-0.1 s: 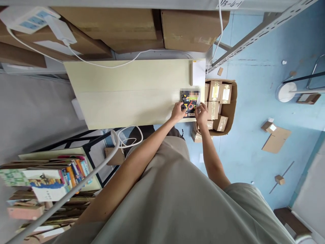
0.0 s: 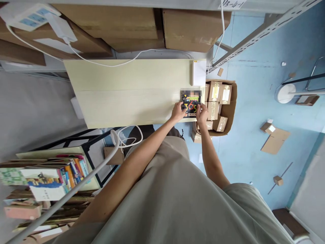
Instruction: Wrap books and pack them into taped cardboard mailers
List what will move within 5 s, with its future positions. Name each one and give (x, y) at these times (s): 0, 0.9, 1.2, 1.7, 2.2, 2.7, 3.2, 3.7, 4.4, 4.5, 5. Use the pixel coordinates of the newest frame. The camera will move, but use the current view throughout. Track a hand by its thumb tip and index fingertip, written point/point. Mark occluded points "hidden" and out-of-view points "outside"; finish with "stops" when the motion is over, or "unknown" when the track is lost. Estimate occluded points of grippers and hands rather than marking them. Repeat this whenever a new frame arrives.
black 365 book: (190, 104) (191, 102) (193, 103) (189, 103) (189, 102) (177, 99) (169, 103) (167, 106) (164, 108) stops
white foam wrap sheet: (183, 104) (185, 103) (186, 103) (195, 101) (195, 101) (179, 98) (171, 102) (170, 104) stops
black and yellow utility knife: outside outside outside outside outside outside outside outside outside outside (144, 86)
right hand: (198, 104)/(197, 107) (204, 99)/(205, 104) (205, 100)/(204, 104) (197, 105)/(195, 106) (195, 104)/(200, 104) (178, 109)/(177, 108) (175, 111)/(176, 104) (173, 112)/(175, 105) outside outside (138, 96)/(138, 79)

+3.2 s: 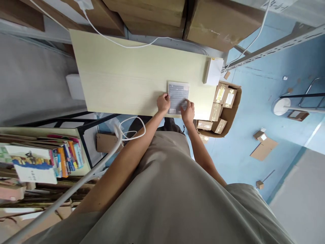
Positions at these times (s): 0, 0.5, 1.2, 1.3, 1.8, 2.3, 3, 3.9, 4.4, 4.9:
white foam wrap sheet: (178, 98) (177, 99) (176, 101) (176, 101) (176, 101) (176, 101) (177, 98) (170, 106) stops
black and yellow utility knife: hidden outside outside outside (164, 75) (166, 85) (168, 93) (165, 128) (143, 76) outside
left hand: (169, 97)/(170, 96) (169, 108)/(170, 101) (98, 14)/(101, 15) (82, 20)/(86, 20) (157, 100)/(158, 98) (167, 105)/(169, 103) (163, 82)/(163, 87) (164, 82)/(164, 85) (135, 74)/(139, 76) (52, 10)/(56, 11)
right hand: (182, 107)/(184, 100) (181, 108)/(184, 101) outside outside (156, 85)/(158, 66) unknown

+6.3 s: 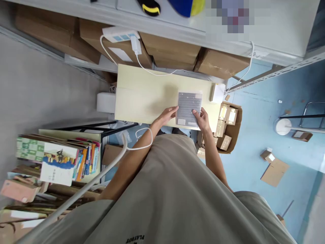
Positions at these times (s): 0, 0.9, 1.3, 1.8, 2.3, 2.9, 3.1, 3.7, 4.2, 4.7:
black 365 book: (189, 110) (131, 95) (114, 95) (116, 90) (127, 92) (128, 92) (129, 93) (129, 97) (131, 97) (123, 99)
white foam wrap sheet: (189, 110) (124, 92) (109, 93) (110, 83) (119, 86) (120, 86) (120, 86) (130, 93) (132, 97) (122, 99)
right hand: (193, 110)/(195, 111) (127, 95)/(140, 96) (104, 95)/(115, 94) (117, 90)/(131, 92) (133, 87)/(138, 97) (139, 84)/(139, 97) (136, 86)/(141, 99) (137, 97)/(143, 102) (136, 93)/(142, 103) (129, 92)/(140, 106)

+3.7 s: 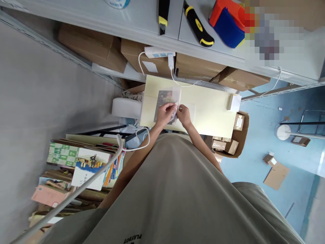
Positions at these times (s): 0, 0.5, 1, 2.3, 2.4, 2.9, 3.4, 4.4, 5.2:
black 365 book: (166, 106) (169, 106) (164, 108) (155, 90) stops
white foam wrap sheet: (169, 103) (171, 106) (165, 108) (156, 90) stops
flat cardboard mailer with white label: hidden hidden hidden hidden hidden (65, 243) (65, 243) (65, 243) outside
bundle of flattened cardboard mailers: hidden hidden hidden hidden hidden (85, 235) (85, 235) (85, 235) (67, 234)
left hand: (178, 104)/(176, 107) (181, 115)/(182, 108) (163, 105)/(161, 105) (153, 95)/(150, 86) (153, 95)/(150, 87) (144, 112)/(145, 108) (115, 165)/(118, 161) (102, 220)/(88, 226) outside/(84, 238)
right hand: (172, 106)/(177, 110) (177, 103)/(178, 111) (174, 103)/(177, 114) (162, 89)/(164, 94) (166, 90)/(166, 93) (166, 101)/(166, 101) (126, 143)/(129, 139) (104, 208)/(107, 205) (87, 221)/(87, 205)

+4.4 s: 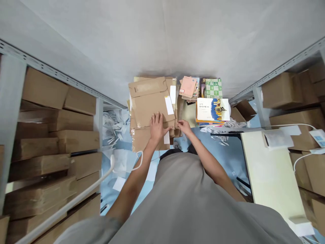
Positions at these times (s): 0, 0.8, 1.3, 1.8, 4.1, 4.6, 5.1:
flat cardboard mailer with white label: (151, 102) (151, 99) (144, 95) (114, 76) hidden (120, 81) (138, 99)
bundle of flattened cardboard mailers: (158, 112) (165, 103) (161, 93) (124, 73) (162, 105) (131, 82) (155, 95)
left hand: (171, 124)/(162, 114) (158, 120)/(158, 115) (150, 117)/(148, 104) (123, 113)/(115, 99) unknown
right hand: (176, 122)/(176, 123) (174, 114)/(177, 109) (172, 117)/(172, 114) (171, 127)/(172, 126) (169, 111)/(172, 114) (164, 125)/(169, 128) (159, 106)/(163, 109)

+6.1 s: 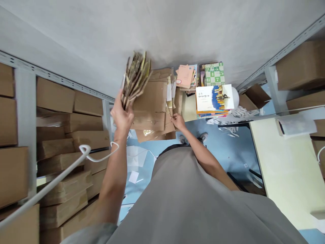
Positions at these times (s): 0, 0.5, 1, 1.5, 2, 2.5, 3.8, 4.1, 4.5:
flat cardboard mailer with white label: (140, 102) (143, 105) (130, 99) (128, 98) (139, 105) (143, 104) (102, 88) (98, 88) (90, 87)
bundle of flattened cardboard mailers: (156, 101) (159, 106) (156, 100) (157, 99) (162, 101) (165, 101) (146, 102) (147, 99) (145, 76)
right hand: (170, 118)/(171, 117) (178, 113)/(176, 114) (167, 113)/(170, 113) (168, 112)/(168, 115) (166, 113)/(166, 117) (164, 118)/(164, 119) (162, 124)/(159, 114) (163, 119)/(158, 112) (168, 112)/(166, 103)

